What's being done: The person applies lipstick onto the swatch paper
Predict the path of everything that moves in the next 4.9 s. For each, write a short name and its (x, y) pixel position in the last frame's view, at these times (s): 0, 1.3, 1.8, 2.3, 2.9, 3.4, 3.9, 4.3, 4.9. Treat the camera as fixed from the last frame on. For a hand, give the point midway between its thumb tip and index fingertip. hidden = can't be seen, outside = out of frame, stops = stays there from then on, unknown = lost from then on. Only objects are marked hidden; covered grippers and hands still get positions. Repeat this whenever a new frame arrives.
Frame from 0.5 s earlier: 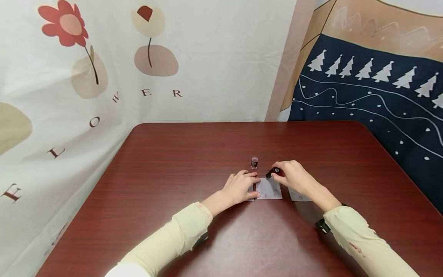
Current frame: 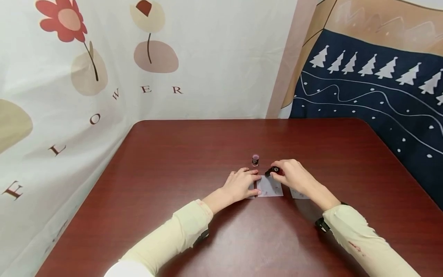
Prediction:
black lipstick tube: (272, 170) (274, 173) (275, 174) (275, 175) (275, 176) stops

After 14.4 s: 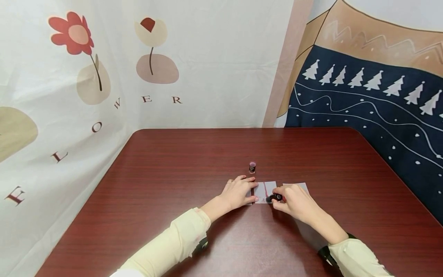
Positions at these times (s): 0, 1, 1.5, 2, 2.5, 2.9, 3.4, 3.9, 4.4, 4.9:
black lipstick tube: (275, 197) (275, 198) (275, 199) (275, 199) (275, 200) (278, 196) (312, 171) (323, 174) (318, 179) (321, 183)
right hand: (268, 200) (268, 201) (268, 202) (268, 202) (268, 202) (272, 196) (308, 172) (319, 174) (313, 179) (316, 182)

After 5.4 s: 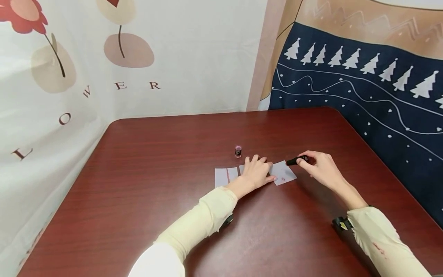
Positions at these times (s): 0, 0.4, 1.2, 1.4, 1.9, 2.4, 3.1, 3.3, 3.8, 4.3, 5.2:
black lipstick tube: (297, 160) (289, 156) (287, 157) (285, 158) (288, 155) (287, 156) (286, 157) (287, 157) (287, 158) stops
right hand: (292, 159) (284, 156) (281, 157) (280, 157) (282, 156) (280, 156) (279, 157) (280, 157) (279, 158) stops

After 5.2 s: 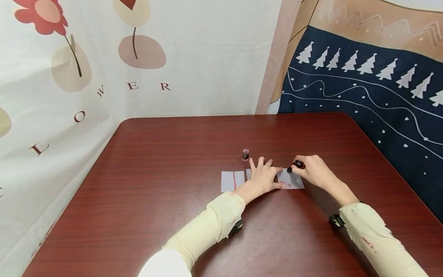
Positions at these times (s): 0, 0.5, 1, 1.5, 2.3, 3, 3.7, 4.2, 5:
black lipstick tube: (296, 165) (296, 167) (296, 168) (296, 169) (297, 170) (298, 173) (299, 175) stops
right hand: (288, 166) (288, 167) (288, 169) (288, 170) (288, 171) (290, 174) stops

